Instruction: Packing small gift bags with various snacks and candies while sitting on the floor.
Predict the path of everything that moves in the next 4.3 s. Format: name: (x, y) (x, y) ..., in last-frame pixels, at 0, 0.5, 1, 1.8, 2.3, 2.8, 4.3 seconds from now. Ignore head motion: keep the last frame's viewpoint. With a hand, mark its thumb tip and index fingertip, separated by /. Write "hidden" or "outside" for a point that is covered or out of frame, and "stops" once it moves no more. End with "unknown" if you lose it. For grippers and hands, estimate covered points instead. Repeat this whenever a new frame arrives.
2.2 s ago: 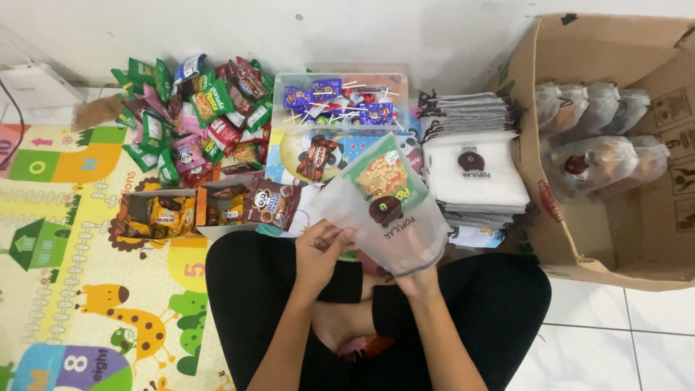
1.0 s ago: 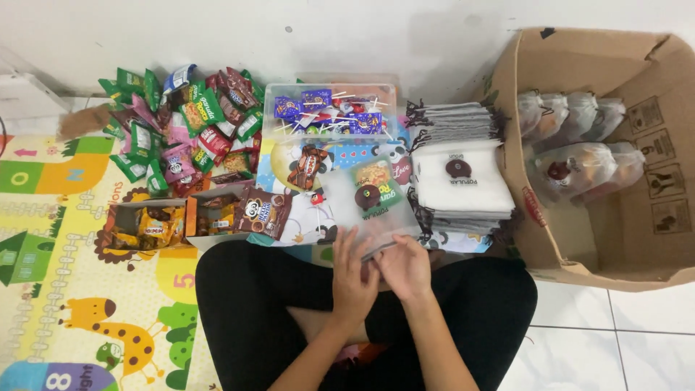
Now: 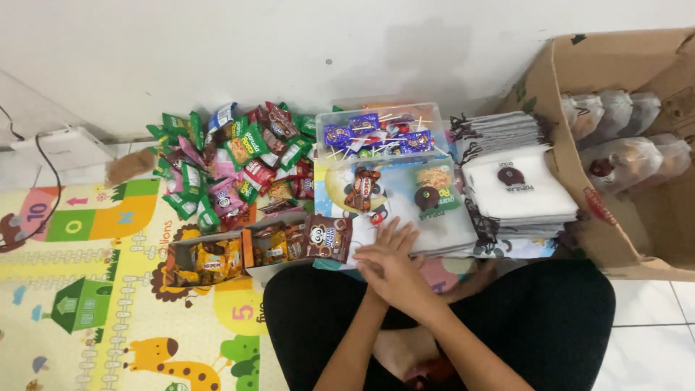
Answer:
brown panda biscuit packet: (327, 237) (380, 256) (440, 277) (439, 261) (415, 223) (408, 207) (410, 198)
left hand: (415, 253)/(418, 227) (409, 259)/(415, 239) (416, 245)/(424, 237) (416, 246)/(421, 236) (427, 259)/(426, 230) (419, 257)/(429, 234) (431, 261)/(437, 229)
right hand: (361, 266)/(350, 255) (325, 242)/(312, 236) (442, 278)/(443, 269) (448, 261)/(449, 261) (442, 251)/(437, 246) (446, 228)/(428, 222) (453, 226)/(429, 223)

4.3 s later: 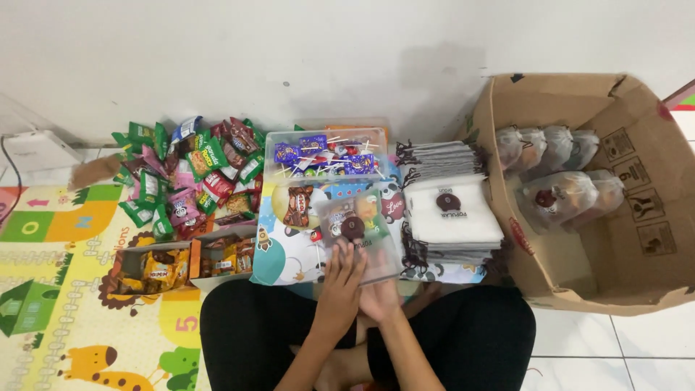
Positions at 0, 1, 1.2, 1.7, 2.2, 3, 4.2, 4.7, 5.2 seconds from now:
frosted drawstring bag with bear logo: (357, 237) (341, 228) (351, 225) (355, 226) (346, 227) (347, 229) (351, 222) (350, 222) (349, 229)
brown panda biscuit packet: (342, 222) (323, 212) stops
red lollipop: (317, 235) (317, 235) (317, 235) (332, 247) (351, 262) (380, 281) hidden hidden hidden
left hand: (359, 284)/(364, 253) (324, 275)/(329, 246) (326, 270)/(329, 254) (336, 275)/(334, 266) (337, 280)/(341, 266) (339, 277)/(341, 272) (337, 272)/(340, 264) (335, 271)/(340, 262) (317, 265)/(329, 250)
right hand: (382, 251)/(358, 247) (335, 238)/(342, 205) (330, 237)/(344, 202) (309, 241)/(309, 226) (351, 270)/(354, 257) (388, 283)/(384, 277) (372, 267)/(371, 245) (367, 273)/(370, 246) (370, 282)/(375, 277)

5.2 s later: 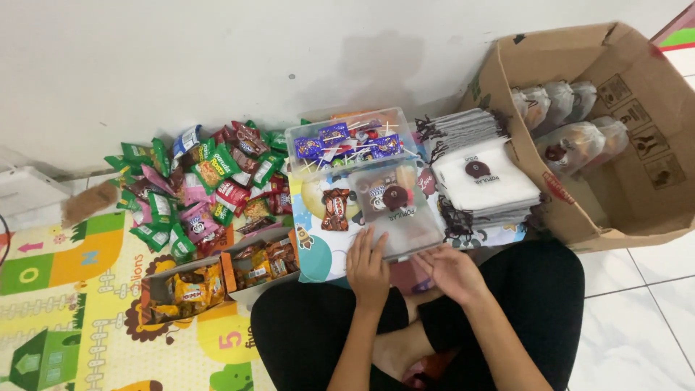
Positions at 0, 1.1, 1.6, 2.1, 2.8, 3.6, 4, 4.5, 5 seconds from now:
frosted drawstring bag with bear logo: (399, 210) (401, 207) (401, 206) (394, 202) (399, 210) (392, 207) (389, 207) (386, 208) (372, 226)
green peanut snack packet: (406, 181) (406, 181) (406, 181) (416, 180) (430, 177) (426, 179) (426, 181) (418, 204) (410, 227)
red lollipop: hidden hidden hidden hidden (409, 198) (400, 193) (396, 196) (384, 217) (371, 237)
brown wrapped chocolate snacks: (336, 209) (407, 292) (408, 232) (403, 218) (406, 221) (405, 227) (399, 226) hidden hidden
left hand: (375, 251)/(387, 233) (391, 261)/(396, 246) (392, 251)/(399, 247) (391, 254)/(396, 241) (393, 260)/(396, 252) (395, 255)/(399, 251) (374, 257)/(379, 251) (319, 260)/(322, 258) (298, 274)/(292, 262)
right hand: (433, 257)/(439, 250) (411, 284)/(397, 277) (408, 236)/(418, 227) (397, 251)/(404, 231) (444, 228)/(440, 243) (444, 227)/(440, 232) (447, 227)/(443, 224) (484, 220)/(482, 217) (424, 236)/(421, 212)

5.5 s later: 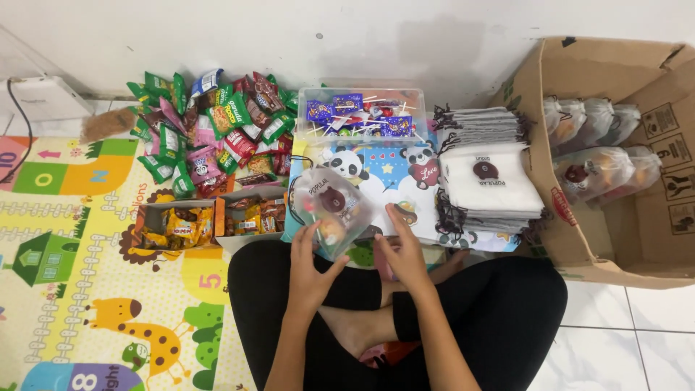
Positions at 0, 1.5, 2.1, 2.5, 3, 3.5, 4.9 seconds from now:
frosted drawstring bag with bear logo: (331, 211) (356, 201) stops
green peanut snack packet: (330, 234) (334, 213) stops
left hand: (347, 254)/(318, 219) (323, 231)/(313, 220) (321, 228)/(320, 225) (319, 232)/(310, 221) (346, 239)/(347, 238) (331, 237)/(334, 235) (321, 229)/(323, 222)
right hand: (378, 236)/(387, 206) (379, 243)/(377, 238) (383, 245)/(383, 247) (378, 244)/(400, 222) (380, 245)/(403, 227) (388, 244)/(390, 237) (388, 237)/(397, 227)

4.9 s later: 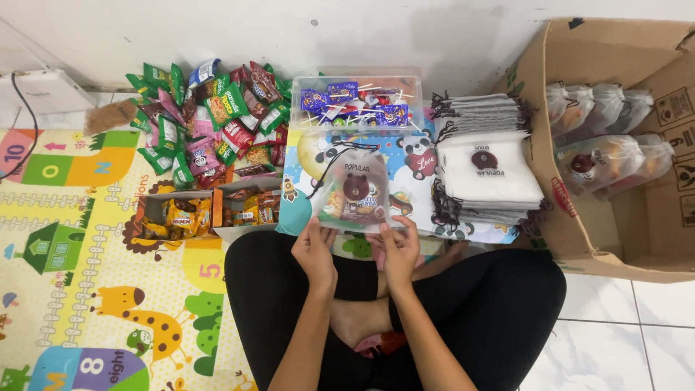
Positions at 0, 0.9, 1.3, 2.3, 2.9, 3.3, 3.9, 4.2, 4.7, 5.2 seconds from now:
frosted drawstring bag with bear logo: (354, 192) (379, 241) (381, 233) (350, 207) (354, 205) (353, 205) (354, 219) (384, 230) (386, 231) (394, 233)
green peanut snack packet: (335, 203) (355, 227) (358, 220) hidden hidden hidden (323, 205) (359, 207) (363, 208) (371, 212)
brown panda biscuit packet: (366, 201) (380, 256) (379, 248) (352, 217) (357, 216) (355, 215) (345, 235) (371, 247) (376, 247) (385, 250)
red lollipop: hidden (391, 208) (393, 203) hidden hidden hidden (361, 189) (402, 206) (403, 208) (416, 211)
left hand: (315, 218)/(318, 211) (323, 224)/(334, 224) (326, 218)/(335, 213) (299, 208)/(301, 205) (303, 204)/(306, 202) (312, 207)/(316, 207) (302, 209)/(310, 206) (333, 206)/(338, 204) (338, 204)/(341, 200) (343, 205)/(350, 203)
right hand: (385, 226)/(394, 217) (437, 214)/(428, 217) (431, 215)/(428, 214) (419, 224)/(422, 221) (360, 255)/(353, 260) (349, 254)/(344, 256) (388, 242)/(383, 241) (434, 222)/(428, 215) (418, 228)/(425, 219) (435, 233)/(441, 223)

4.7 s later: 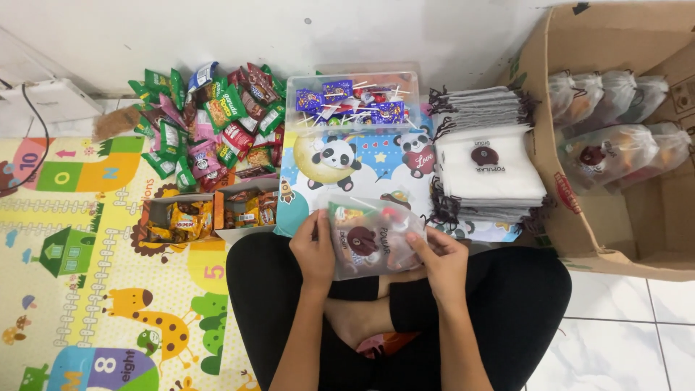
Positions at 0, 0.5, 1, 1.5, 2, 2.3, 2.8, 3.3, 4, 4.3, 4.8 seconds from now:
frosted drawstring bag with bear logo: (375, 238) (382, 241) (432, 257) (653, 137) (576, 148) (578, 147) stops
green peanut snack packet: (349, 216) (356, 220) (402, 229) hidden hidden hidden hidden hidden hidden hidden hidden
brown panda biscuit packet: (363, 255) (371, 259) (414, 276) hidden hidden hidden hidden hidden hidden hidden hidden
red lollipop: (390, 215) (402, 219) (452, 235) hidden hidden hidden hidden hidden hidden hidden hidden
brown wrapped chocolate snacks: (402, 245) (412, 248) (463, 273) hidden hidden hidden hidden hidden hidden hidden hidden
frosted drawstring bag with bear logo: (489, 164) (489, 164) (489, 164) (489, 164) (489, 164) (489, 164) (489, 164) (489, 164) (489, 163) (483, 168) (394, 181)
left hand: (322, 213)/(325, 209) (324, 215)/(333, 212) (372, 225)/(375, 218) (347, 187)/(347, 178) (347, 185)/(349, 175) (348, 187)/(350, 178) (350, 188)/(351, 178) (351, 186)/(352, 177) (348, 187)/(349, 177) (341, 188)/(345, 186) (326, 188)/(332, 180)
right hand: (406, 235)/(414, 225) (423, 240)/(430, 229) (488, 272)/(499, 254) outside (605, 133)/(615, 132) (611, 128)/(622, 124) (618, 129)/(636, 128) (618, 133)/(629, 139) (500, 215)/(492, 186) (511, 202)/(508, 198) (410, 218)/(405, 213)

